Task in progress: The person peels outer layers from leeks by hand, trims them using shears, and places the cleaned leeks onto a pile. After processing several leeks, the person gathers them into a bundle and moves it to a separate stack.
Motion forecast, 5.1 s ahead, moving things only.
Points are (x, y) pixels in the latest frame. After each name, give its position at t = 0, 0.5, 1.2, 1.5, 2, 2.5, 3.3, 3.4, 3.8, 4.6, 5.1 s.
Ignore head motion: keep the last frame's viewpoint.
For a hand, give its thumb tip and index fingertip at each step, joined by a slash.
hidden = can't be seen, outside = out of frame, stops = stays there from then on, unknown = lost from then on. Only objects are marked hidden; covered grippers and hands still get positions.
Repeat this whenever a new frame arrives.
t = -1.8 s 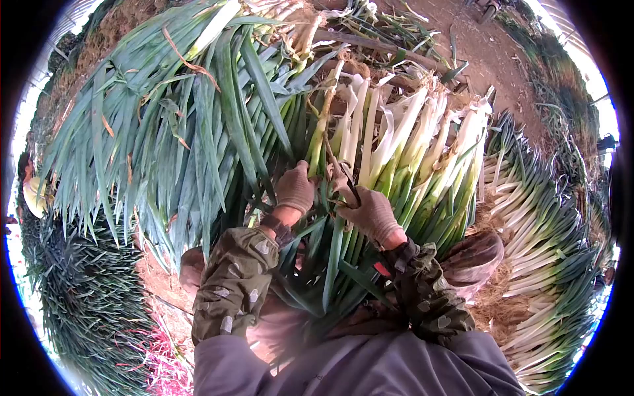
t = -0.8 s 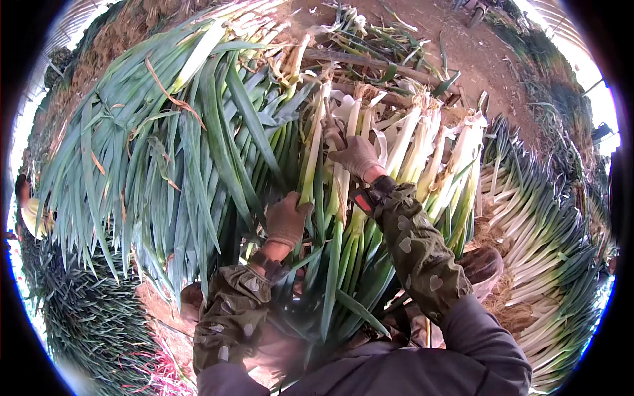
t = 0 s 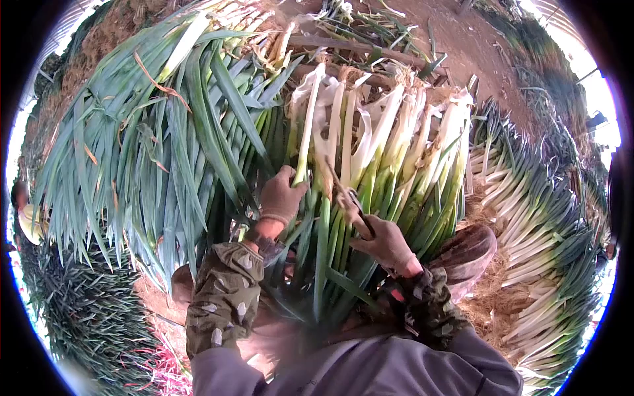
metal trimming shears: (347, 201) (410, 244) hidden hidden hidden hidden hidden hidden hidden hidden hidden
bunch of leeks: (301, 166) (300, 173) (286, 155) (266, 133) (245, 144) (296, 160) (274, 159) (283, 152) (289, 171) (282, 149) (300, 131)
left hand: (307, 183)/(295, 175) (307, 190)/(299, 178) (295, 175)/(293, 172) (281, 156)/(276, 154) (262, 155)/(261, 156) (296, 173)/(294, 162) (286, 176)/(282, 165) (290, 175)/(288, 162) (302, 186)/(300, 172) (297, 170)/(295, 155) (313, 176)/(308, 155)
right hand: (352, 242)/(369, 233) (400, 284)/(418, 266) (322, 174)/(329, 177) (306, 176)/(320, 176) (319, 138)/(318, 144) (300, 176)/(302, 176) (313, 146)/(331, 137) (303, 138)/(317, 130) (327, 164)/(329, 156) (331, 93)/(350, 91) (313, 80)/(330, 80)

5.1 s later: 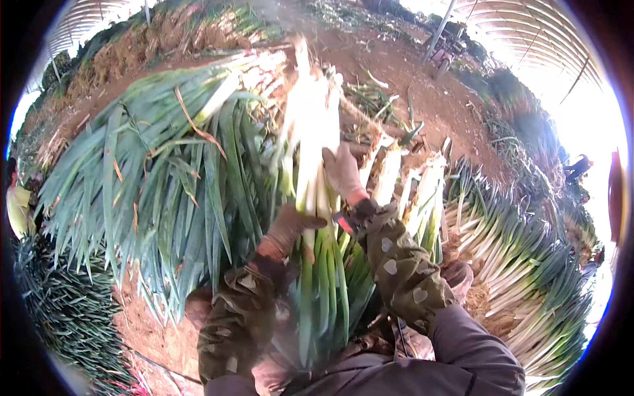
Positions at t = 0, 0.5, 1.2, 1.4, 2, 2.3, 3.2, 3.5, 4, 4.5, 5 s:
bunch of leeks: (312, 188) (329, 185) (377, 211) (396, 217) (389, 211) (399, 210) (430, 222) (434, 221) (426, 216) (438, 218) (422, 215)
peeled outer leek leaves: hidden hidden (329, 182) (331, 168) (347, 195) (328, 139) (384, 104) (423, 105) (378, 91) stops
left hand: (321, 224)/(316, 208) (339, 230)/(335, 215) (355, 258)/(357, 244) (341, 217)/(331, 210) (387, 128)/(388, 125) (360, 94)/(353, 92) (455, 96)/(449, 80) (462, 191)/(444, 196) (414, 121)/(415, 111) (385, 116)/(387, 92) (442, 227)/(431, 217)
right hand: (326, 149)/(337, 150) (335, 155)/(342, 162) (374, 210)/(378, 185) (391, 215)/(394, 191) (394, 225)/(401, 189) (402, 231)/(405, 193) (436, 225)/(431, 203) (431, 226)/(429, 204) (429, 224)/(421, 203) (441, 216)/(438, 208) (456, 200)/(466, 183)

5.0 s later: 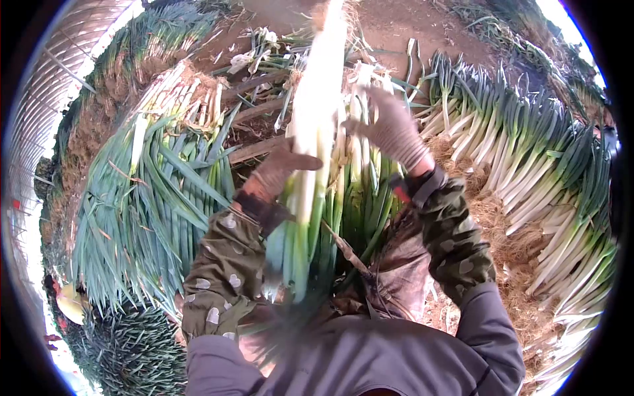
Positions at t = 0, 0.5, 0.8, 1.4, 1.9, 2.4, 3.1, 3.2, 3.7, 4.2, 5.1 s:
bunch of leeks: (310, 158) (322, 200) (438, 91) (548, 209) (552, 197) (557, 190) (550, 191) (550, 191) hidden hidden hidden
bunch of leeks: (308, 170) (308, 170) (308, 170) (308, 170) (308, 170) (308, 170) (308, 170) (308, 170) (308, 170) (301, 187) (293, 176)
left hand: (326, 167)/(327, 154) (313, 242)/(328, 216) (251, 138)/(252, 108) (225, 171)/(229, 174) (259, 186)/(258, 185) (285, 181)/(279, 179) (310, 176)/(299, 165) (304, 184)/(294, 170) (274, 192)/(276, 194) (251, 179)/(250, 176) (265, 194)/(257, 180)
right hand: (340, 122)/(362, 91) (340, 148)/(335, 129) (517, 42)/(524, 28) (534, 209)/(531, 215) (540, 201)/(544, 210) (552, 178)/(572, 178) (551, 187)/(573, 196) (545, 187)/(564, 194) (442, 162)/(437, 160) (300, 202)/(309, 197) (288, 182)/(288, 180)

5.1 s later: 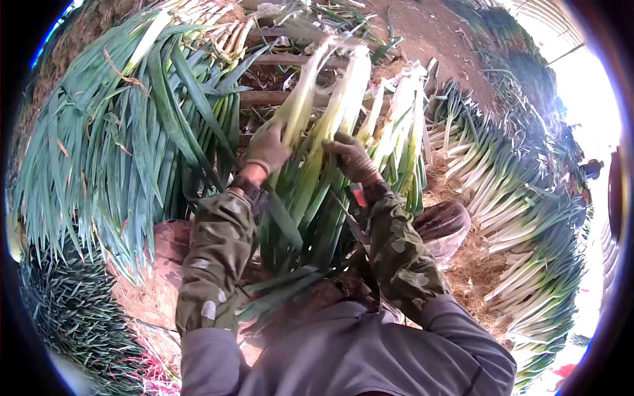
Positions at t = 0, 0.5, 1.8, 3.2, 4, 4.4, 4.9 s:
bunch of leeks: (309, 139) (309, 139) (292, 151) (266, 141) (253, 127) (255, 117) (256, 108)
left hand: (290, 147)/(282, 129) (299, 162)/(292, 149) (288, 177)/(287, 168) (274, 148)/(269, 145) (254, 128)/(249, 123) (256, 118)/(251, 111) (246, 108)/(249, 105)
right hand: (326, 143)/(323, 141) (314, 143)/(312, 145) (285, 157)/(283, 154) (311, 152)/(312, 150) (286, 141)/(294, 143) (284, 119)/(289, 118) (285, 105)/(293, 100)

